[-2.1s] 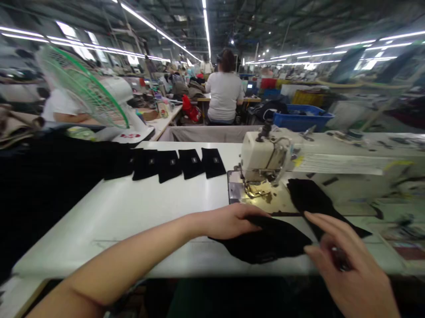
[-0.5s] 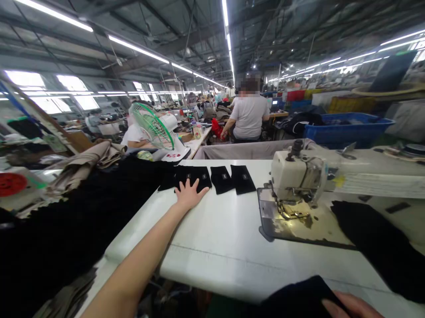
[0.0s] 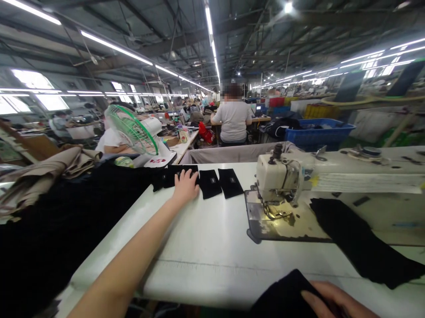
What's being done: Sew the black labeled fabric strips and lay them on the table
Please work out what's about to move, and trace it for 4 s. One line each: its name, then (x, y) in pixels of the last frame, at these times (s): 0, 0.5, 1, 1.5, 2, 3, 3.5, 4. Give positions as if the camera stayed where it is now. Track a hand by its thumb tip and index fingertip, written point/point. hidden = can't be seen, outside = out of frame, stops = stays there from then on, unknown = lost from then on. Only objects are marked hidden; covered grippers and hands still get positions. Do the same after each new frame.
black labeled fabric strip: hidden (290, 309) (270, 261) (267, 265) (266, 270) (266, 261) (264, 250) (263, 248)
pink-handled thread snips: hidden (346, 316) (324, 313) outside outside hidden hidden hidden
black labeled fabric strip: (230, 182) (232, 174) (243, 177) stops
black labeled fabric strip: (210, 184) (211, 175) (216, 175) stops
left hand: (201, 186)/(199, 174) (236, 189)/(235, 181) (268, 216)/(265, 216) (267, 220)/(260, 221) (272, 220)/(266, 222) (268, 221)/(267, 224) (267, 215)/(269, 215) (266, 214)/(270, 215)

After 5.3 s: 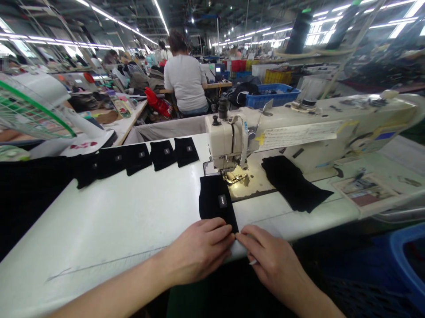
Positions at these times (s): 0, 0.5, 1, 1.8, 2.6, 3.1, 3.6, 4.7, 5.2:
black labeled fabric strip: (216, 201) (214, 189) (212, 180) (207, 168) (203, 160) (201, 160) hidden (125, 217) (125, 217)
black labeled fabric strip: (294, 184) (294, 184) (294, 184) (294, 184) (294, 184) (294, 184) (287, 183) (246, 231) (248, 237)
pink-handled thread snips: (252, 261) hidden hidden hidden hidden hidden hidden (286, 225) (306, 217)
left hand: (229, 250)/(238, 241) (228, 234)/(234, 226) (225, 217)/(231, 212) (222, 198)/(227, 192) (220, 187)/(224, 182) (219, 187)/(223, 182) unknown
right hand: (258, 252)/(235, 238) (250, 232)/(233, 223) (242, 214)/(230, 208) (251, 208)/(238, 201) (269, 207)/(254, 198) (297, 196)/(286, 188) (304, 189)/(300, 188) (268, 215)/(262, 226) (275, 207)/(270, 208)

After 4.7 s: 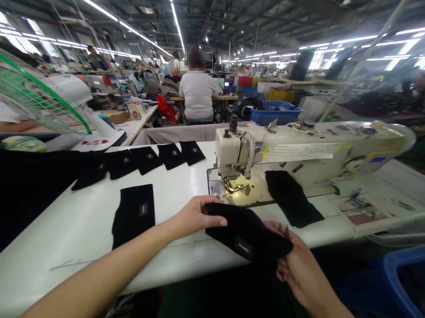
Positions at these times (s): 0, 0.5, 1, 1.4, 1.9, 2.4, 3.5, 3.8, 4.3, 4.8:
black labeled fabric strip: (247, 236) (256, 239) (242, 241) (229, 242) (226, 238) (227, 227) (222, 221) (222, 221) (223, 205) (222, 202)
pink-handled thread snips: (284, 235) (303, 229) (273, 260) (270, 272) (269, 270) (265, 273) (253, 271) (251, 268) (255, 276) hidden
left hand: (227, 224)/(224, 211) (227, 274)/(221, 253) (230, 208)/(227, 198) (225, 198)/(221, 204) (227, 192)/(222, 195) (224, 196)/(224, 200) (220, 194)/(227, 191) (220, 193)/(226, 190) (232, 245)/(239, 242) (228, 253)/(240, 244)
right hand: (267, 224)/(261, 235) (275, 217)/(269, 218) (247, 249)/(244, 262) (249, 258)/(240, 263) (242, 262)/(241, 272) (249, 260)/(240, 251) (249, 254)/(236, 251) (249, 253)/(236, 250) (259, 263)/(237, 249) (257, 253)/(234, 242)

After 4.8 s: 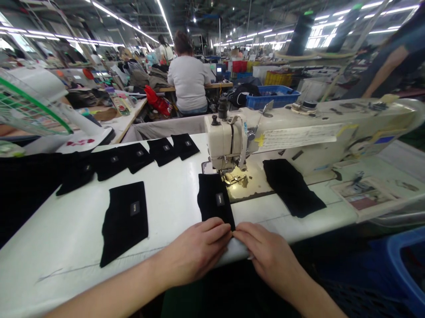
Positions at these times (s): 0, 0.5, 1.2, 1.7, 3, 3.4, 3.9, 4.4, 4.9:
black labeled fabric strip: (125, 221) (125, 221) (125, 221) (125, 221) (125, 221) (125, 221) (90, 226) (35, 263) (35, 263)
black labeled fabric strip: (214, 199) (212, 186) (209, 173) (204, 165) (202, 160) (202, 162) (165, 185) (127, 199) (127, 199)
black labeled fabric strip: (292, 187) (292, 187) (292, 187) (292, 187) (292, 187) (285, 182) (286, 185) (292, 181) (245, 213)
pink-handled thread snips: hidden hidden hidden hidden hidden hidden (306, 203) (342, 218) (297, 244)
left hand: (226, 249)/(238, 239) (224, 227)/(232, 218) (220, 205)/(227, 200) (217, 191)/(224, 188) (217, 185)/(223, 182) (214, 188)/(219, 180) (164, 222)/(178, 211) (176, 221)/(186, 208) (228, 201)/(219, 204)
right hand: (256, 246)/(232, 237) (246, 222)/(228, 216) (238, 200)/(225, 196) (244, 204)/(230, 197) (268, 204)/(252, 195) (289, 199)/(296, 190) (297, 198)/(294, 198) (320, 195)/(315, 192) (295, 211)/(278, 226)

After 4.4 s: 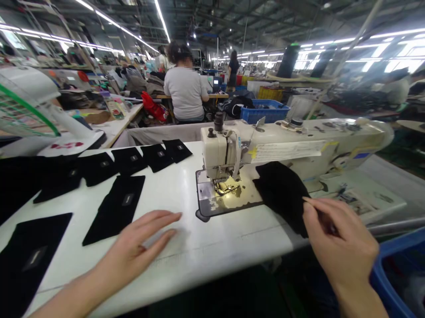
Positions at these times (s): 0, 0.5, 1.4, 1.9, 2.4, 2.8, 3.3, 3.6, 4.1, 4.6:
black labeled fabric strip: (284, 193) (240, 225) (211, 264) (212, 241) (211, 235) (210, 232) (209, 230) (209, 228) (208, 216) (209, 207)
pink-handled thread snips: (330, 230) (290, 256) (258, 277) (252, 271) (255, 289) (250, 282) (247, 283) (245, 277) (246, 284) hidden
left hand: (169, 232)/(180, 218) (223, 212)/(214, 214) (215, 220)/(215, 218) (215, 193)/(214, 196) (215, 198)/(215, 199) (215, 195)/(216, 196) (213, 194)/(216, 192) (212, 194)/(215, 190) (220, 278)/(231, 262) (223, 262)/(229, 246)
right hand: (310, 207)/(306, 204) (287, 222)/(272, 238) (232, 269)/(229, 277) (235, 261)/(231, 255) (247, 264)/(229, 258) (244, 261)/(229, 256) (240, 263)/(227, 259) (239, 260)/(227, 258) (251, 270)/(227, 253) (245, 251)/(226, 243)

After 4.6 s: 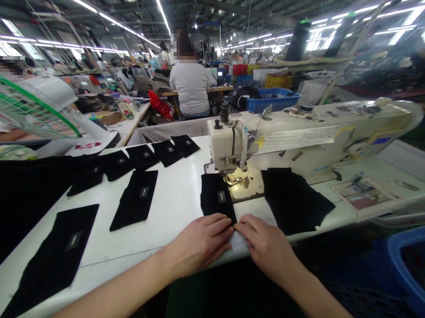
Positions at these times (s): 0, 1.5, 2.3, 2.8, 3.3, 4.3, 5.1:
black labeled fabric strip: (135, 200) (135, 200) (135, 200) (135, 200) (135, 200) (123, 196) (90, 226)
black labeled fabric strip: (216, 196) (210, 172) (205, 163) (204, 161) (202, 161) (162, 183) (137, 201)
black labeled fabric strip: (288, 201) (288, 201) (288, 201) (287, 197) (287, 191) (299, 194) (223, 227)
left hand: (232, 245)/(237, 232) (222, 200)/(227, 195) (220, 187)/(224, 185) (217, 180)/(223, 181) (218, 177)/(218, 168) (169, 203)/(172, 187) (218, 194)/(216, 187)
right hand: (253, 237)/(234, 230) (241, 204)/(231, 201) (258, 220)/(241, 211) (288, 230)/(279, 210) (299, 221)/(290, 211) (320, 213)/(308, 197) (243, 245)/(244, 261)

